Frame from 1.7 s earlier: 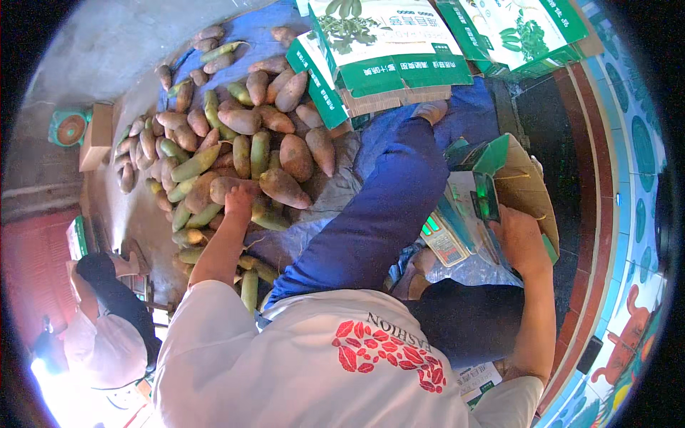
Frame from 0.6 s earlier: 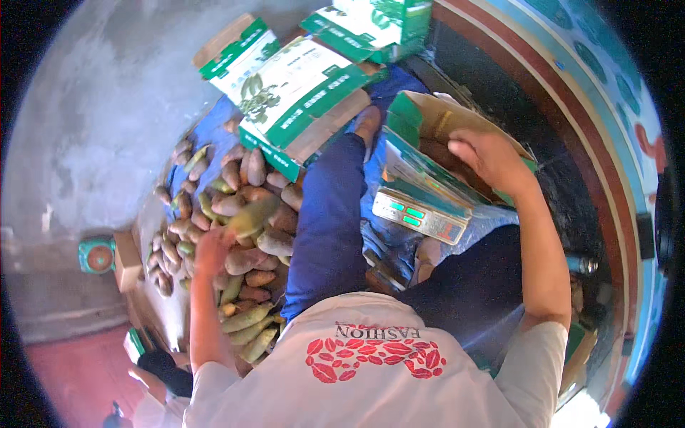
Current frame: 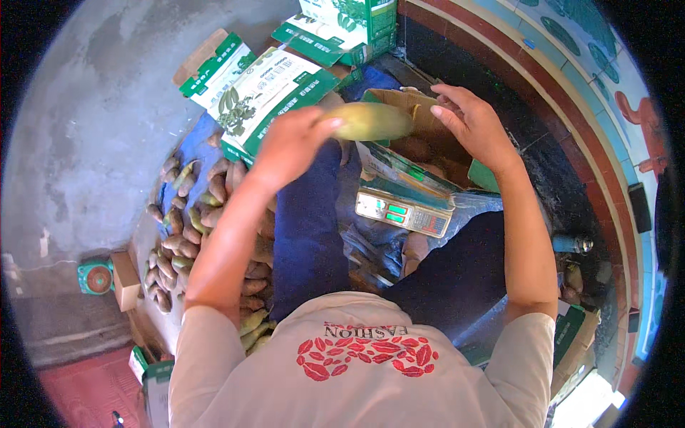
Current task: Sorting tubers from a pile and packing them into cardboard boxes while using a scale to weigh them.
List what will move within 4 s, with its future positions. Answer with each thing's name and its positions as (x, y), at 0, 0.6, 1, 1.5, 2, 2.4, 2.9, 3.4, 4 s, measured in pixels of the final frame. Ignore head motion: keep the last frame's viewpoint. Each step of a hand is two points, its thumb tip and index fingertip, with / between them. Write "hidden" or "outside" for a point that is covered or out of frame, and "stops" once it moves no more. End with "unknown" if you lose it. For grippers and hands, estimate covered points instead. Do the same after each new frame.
plump green tuber: (369, 121) (420, 158) hidden hidden hidden hidden hidden hidden hidden
left hand: (341, 123)/(323, 132) (393, 130)/(392, 116) (265, 169)/(265, 163) (256, 234)/(254, 234) (267, 261)/(258, 250) (266, 263)/(257, 254) (266, 264)/(255, 255) (301, 283)/(301, 278) (313, 291)/(314, 283)
right hand: (441, 111)/(439, 91) (429, 130)/(427, 115) (412, 148)/(412, 133) (412, 156)/(410, 143) (416, 154)/(411, 143) (417, 159)/(414, 148) (422, 156)/(419, 145) (421, 158)/(417, 146) (426, 165)/(418, 143)

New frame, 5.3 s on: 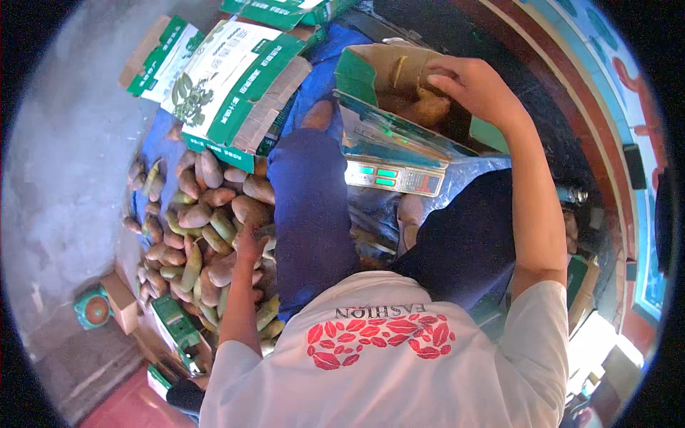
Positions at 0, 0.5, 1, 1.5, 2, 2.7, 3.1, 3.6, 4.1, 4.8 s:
long green tuber: hidden (246, 232) (260, 79) (422, 107) hidden hidden hidden hidden hidden hidden
tapered reddish-brown tuber: (260, 240) (260, 240) (260, 240) (260, 240) (260, 240) (260, 240) (261, 240) (272, 239) (271, 258) (273, 272)
left hand: (270, 237)/(260, 226) (239, 221)/(229, 214) (208, 110)/(189, 96) (384, 85)/(382, 60) (225, 134)/(222, 123) (261, 245)/(256, 242) (256, 242)/(240, 232) (268, 246)/(249, 232) (277, 278)/(261, 268) (272, 263)/(268, 259)
right hand: (436, 80)/(434, 69) (432, 82)/(432, 70) (440, 63)/(444, 59) (446, 59)/(449, 55) (439, 62)/(440, 56) (406, 96)/(405, 87) (387, 120)/(388, 111) (401, 123)/(400, 112) (392, 117)/(391, 105) (411, 113)/(411, 106)

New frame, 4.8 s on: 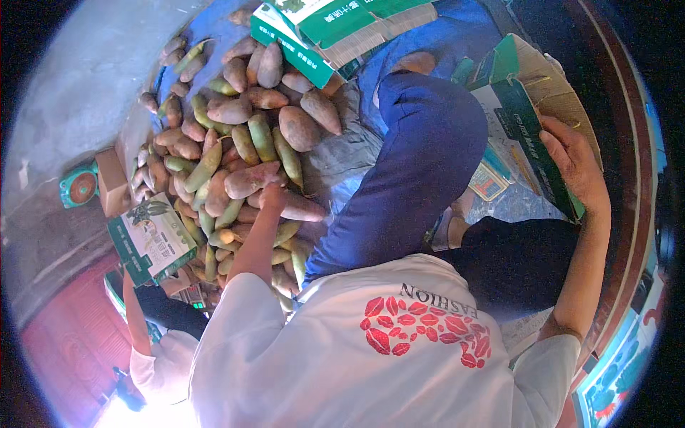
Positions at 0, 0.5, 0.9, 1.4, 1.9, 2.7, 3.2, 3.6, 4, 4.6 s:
green tuber with thin root: (287, 157) (287, 157) (287, 157) (275, 158) (270, 160) (292, 77) outside (592, 115) (517, 115) (517, 115)
left hand: (286, 191)/(283, 184) (302, 187)/(300, 188) (309, 180)/(308, 183) (299, 185)/(297, 191) (270, 169)/(270, 179) (215, 73)/(221, 82) outside (616, 96)/(603, 105) (536, 61)/(532, 50) (443, 14)/(448, 2)
right hand: (548, 137)/(543, 126) (547, 134)/(541, 122) (546, 133)/(540, 119) (540, 128)/(535, 114) (532, 131)/(527, 119) (527, 144)/(527, 130) (572, 129)/(570, 126) (590, 125)/(586, 122) (593, 124)/(591, 121) (581, 119)/(578, 113)

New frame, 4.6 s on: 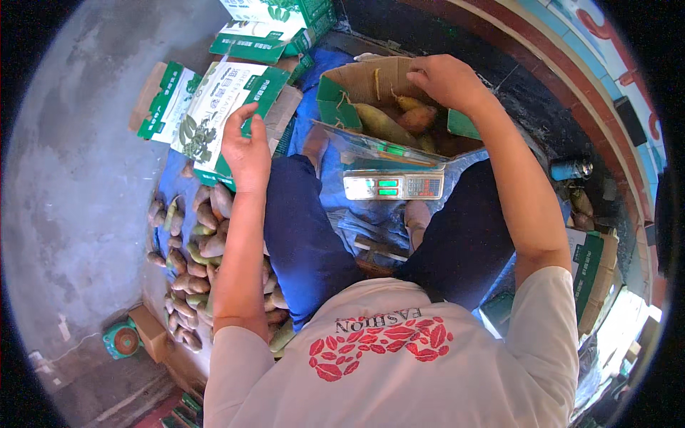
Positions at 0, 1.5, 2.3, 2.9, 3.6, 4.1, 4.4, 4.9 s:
green and white carton with tubers: (396, 110) (396, 110) (396, 110) (398, 108) (390, 110) (393, 116) (401, 119) (469, 153)
left hand: (259, 119)/(257, 108) (262, 112)/(259, 103) (282, 105)/(279, 96) (284, 110)/(282, 101) (262, 132)/(260, 121) (331, 133)/(341, 108) (333, 135)/(330, 123) (414, 132)/(414, 125)
right hand: (414, 75)/(416, 71) (424, 35)/(420, 30) (480, 115)/(479, 112) (470, 111)/(471, 109) (430, 77)/(435, 76) (428, 89)/(428, 90) (434, 95)/(433, 96) (509, 149)/(507, 149)

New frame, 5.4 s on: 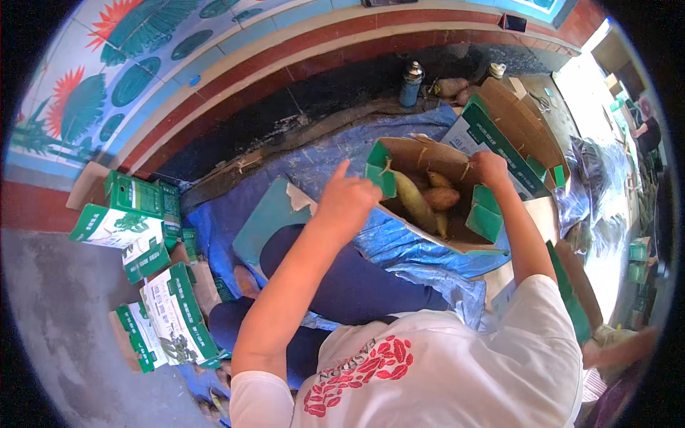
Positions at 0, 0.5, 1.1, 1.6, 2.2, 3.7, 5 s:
green and white carton with tubers: (439, 201) (446, 206) (460, 193) (467, 193) (502, 218) (489, 242) (489, 242)
empty green and white carton with yellow handles: hidden hidden hidden hidden hidden (441, 128) (212, 253)
left hand: (371, 202)/(370, 199) (224, 242)/(222, 237) (211, 262)/(214, 259) (211, 265)/(213, 263) (215, 266)/(215, 265) (218, 265)/(218, 264) (192, 292)/(189, 291)
right hand: (474, 166)/(478, 166) (390, 146)/(394, 145) (391, 190)/(394, 186) (416, 188)/(417, 183) (459, 205)/(459, 203) (527, 116)/(554, 58) (270, 196)/(264, 194)

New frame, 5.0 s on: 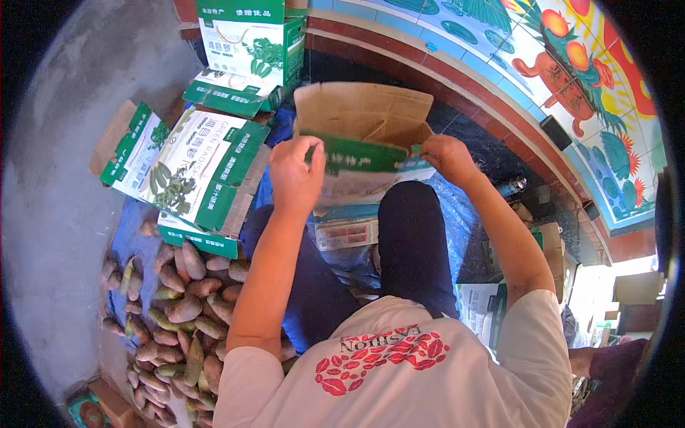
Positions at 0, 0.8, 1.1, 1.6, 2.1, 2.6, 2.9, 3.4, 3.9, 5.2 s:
empty green and white carton with yellow handles: (362, 144) (365, 153) (371, 148) (379, 144) (378, 152) (383, 151) (370, 145) (379, 148) (383, 150) (388, 149)
empty green and white carton: (535, 257) (535, 257) (535, 257) (535, 257) (535, 257) (535, 257) (535, 257) (524, 273) (521, 257) (501, 165)
left hand: (322, 148)/(319, 145) (326, 154)/(323, 151) (324, 158)/(321, 154) (326, 150)/(323, 147) (321, 134)/(318, 134) (326, 145)/(323, 144) (343, 149)/(340, 150) (334, 151)/(329, 149) stops
right hand: (429, 159)/(428, 153) (392, 190)/(390, 183) (393, 187)/(390, 188) (385, 198)/(385, 193) (388, 193)/(385, 190) (395, 180)/(397, 171) (463, 139)/(460, 129) (529, 274)/(540, 266) (528, 253)/(527, 255) (507, 198)/(513, 187)

